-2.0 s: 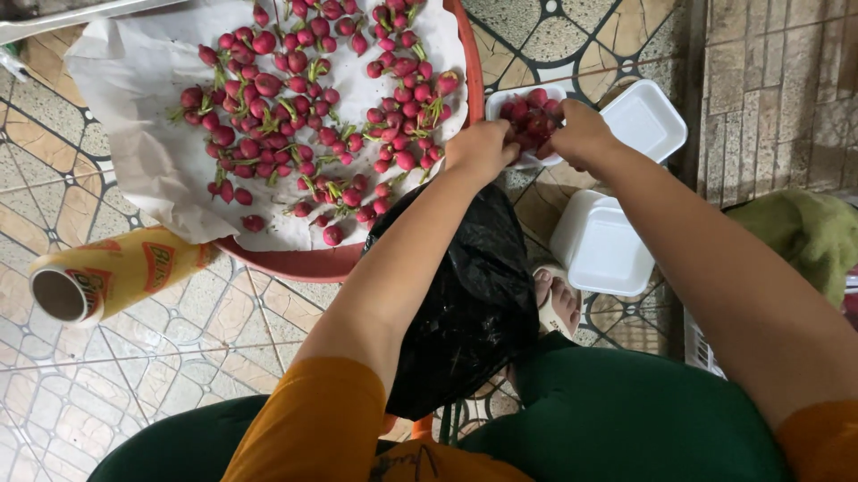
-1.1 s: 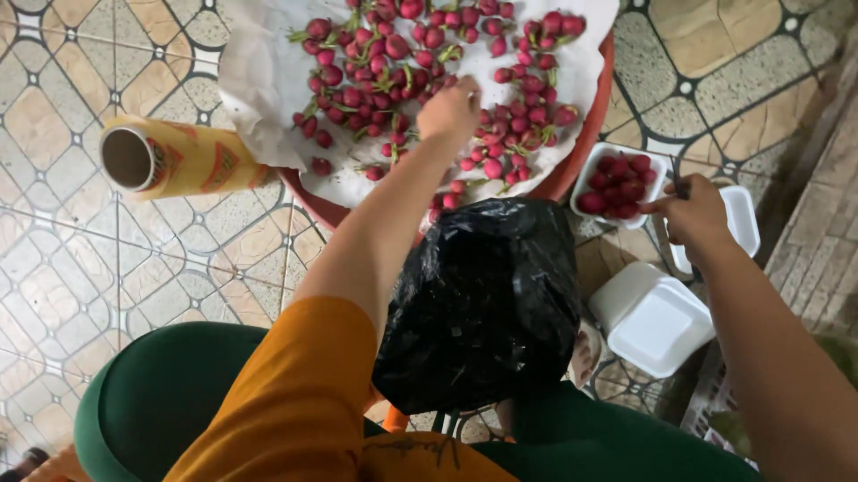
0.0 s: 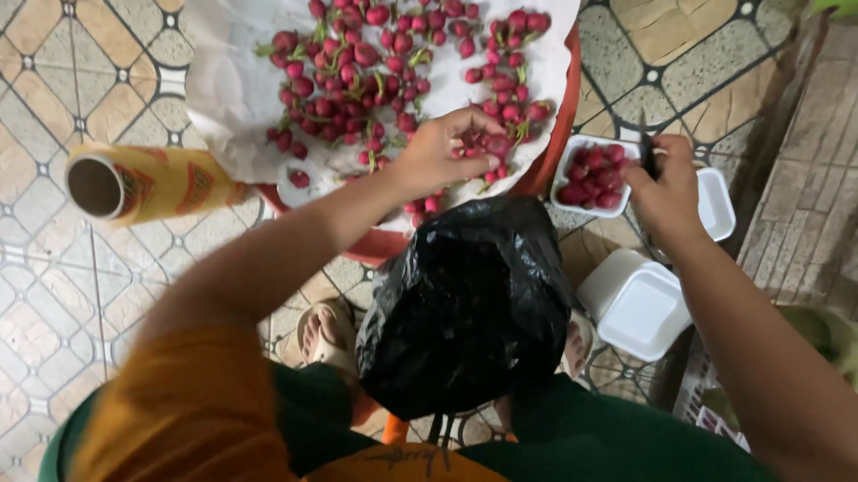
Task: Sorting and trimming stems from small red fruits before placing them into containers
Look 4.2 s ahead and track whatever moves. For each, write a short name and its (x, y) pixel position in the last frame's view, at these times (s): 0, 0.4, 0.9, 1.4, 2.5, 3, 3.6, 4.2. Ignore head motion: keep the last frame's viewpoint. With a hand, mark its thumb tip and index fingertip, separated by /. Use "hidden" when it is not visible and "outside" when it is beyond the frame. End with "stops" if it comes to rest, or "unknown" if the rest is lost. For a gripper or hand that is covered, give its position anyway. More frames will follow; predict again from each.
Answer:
small black-handled knife: (649, 155) (544, 228) (470, 402) (468, 409) (481, 360) (484, 373) (468, 384) (466, 393)
small red radish: (497, 145) (446, 259) (422, 424) (437, 416) (423, 393) (421, 382) (426, 378) (430, 387)
left hand: (493, 163)/(499, 138) (451, 287)/(442, 241) (439, 449)/(424, 408) (454, 436)/(441, 400) (424, 409)/(430, 374) (418, 400)/(426, 357) (430, 396)/(431, 364) (444, 404)/(430, 368)
right hand: (628, 166)/(651, 146) (525, 250)/(541, 204) (495, 412)/(471, 392) (486, 416)/(463, 399) (498, 383)/(485, 357) (488, 398)/(472, 365) (481, 403)/(459, 356) (479, 407)/(452, 363)

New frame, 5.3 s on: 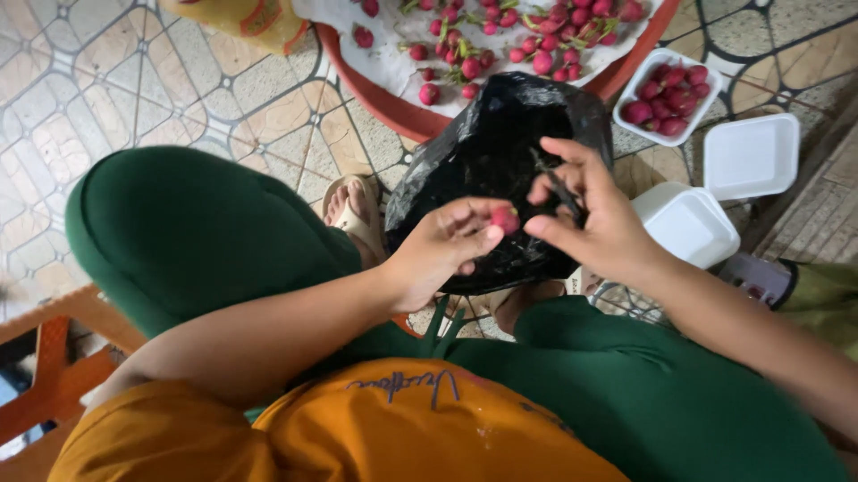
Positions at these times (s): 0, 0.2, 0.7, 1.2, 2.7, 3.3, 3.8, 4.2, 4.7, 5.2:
small black-handled knife: (560, 191) (550, 194) (556, 183) (557, 176) (801, 79) (791, 89) (795, 123) (795, 120) (798, 134) (821, 133)
small red radish: (504, 220) (510, 224) (524, 211) (531, 202) (753, 95) (733, 113) (720, 125) stops
white foam tray: (751, 155) (751, 155) (751, 155) (751, 155) (751, 155) (744, 152) (741, 157) (741, 156) (729, 153) (731, 151)
left hand: (502, 232)/(505, 208) (507, 231)/(501, 201) (501, 225)/(499, 203) (488, 222)/(493, 217) (480, 218)/(486, 215) (465, 202)/(473, 197) (458, 198)/(464, 191) (415, 66)/(410, 58) outside outside
right hand: (531, 223)/(548, 141) (524, 232)/(534, 146) (526, 228)/(536, 142) (528, 219)/(543, 136) (747, 99)/(803, 68) (755, 112)/(809, 80) (768, 143)/(808, 114) (786, 147)/(816, 124) (782, 146)/(819, 125) (801, 142)/(846, 115)

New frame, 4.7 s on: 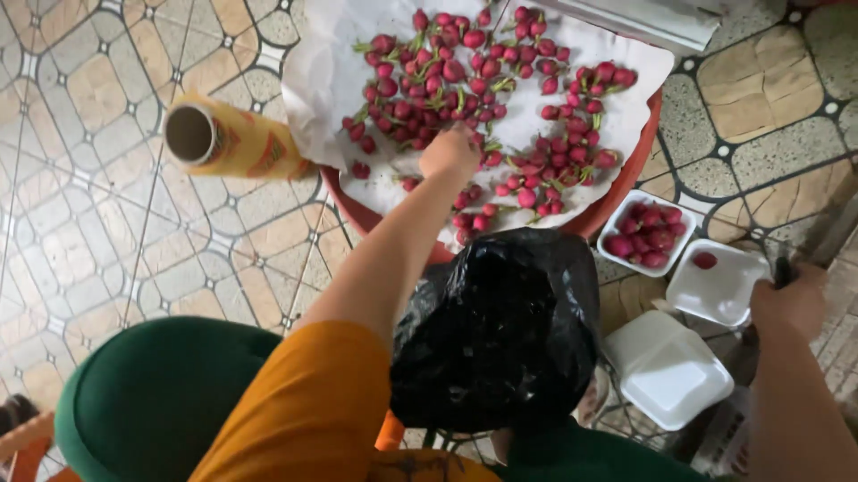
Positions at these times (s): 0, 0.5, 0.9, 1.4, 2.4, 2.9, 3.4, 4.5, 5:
small black-handled knife: (782, 270) (803, 279) outside outside outside outside outside outside outside
red radish with long root: hidden hidden (481, 219) outside outside (392, 477) outside outside outside
left hand: (472, 144)/(469, 138) (485, 141)/(486, 131) (475, 232)/(486, 230) outside outside/(390, 440) outside/(408, 450) outside/(400, 457) outside/(371, 461) outside
right hand: (767, 281)/(800, 263) (785, 286)/(824, 265) (851, 243)/outside outside outside outside outside outside outside

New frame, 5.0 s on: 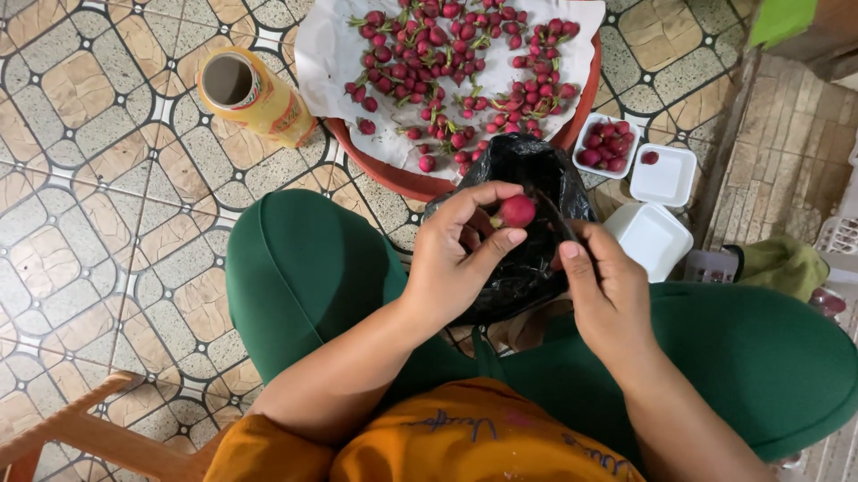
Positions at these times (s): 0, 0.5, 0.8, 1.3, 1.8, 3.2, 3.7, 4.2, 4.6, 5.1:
red radish with long root: (517, 210) (514, 210) (514, 207) (519, 216) (514, 213) (502, 219) (502, 220) (509, 218) stops
left hand: (526, 229)/(515, 187) (522, 228)/(515, 188) (520, 224)/(516, 184) (508, 217)/(521, 202) (502, 212)/(521, 194) (509, 233)/(521, 194) (504, 232)/(520, 191) (520, 242)/(517, 196) (510, 220)/(517, 192) (515, 224)/(519, 198)
right hand: (577, 240)/(558, 232) (573, 245)/(553, 240) (588, 246)/(566, 240) (575, 249)/(553, 256) (566, 245)/(546, 242) (563, 244)/(551, 222) (579, 244)/(566, 223) (560, 248)/(552, 223) (562, 248)/(559, 222) (560, 245)/(560, 220)

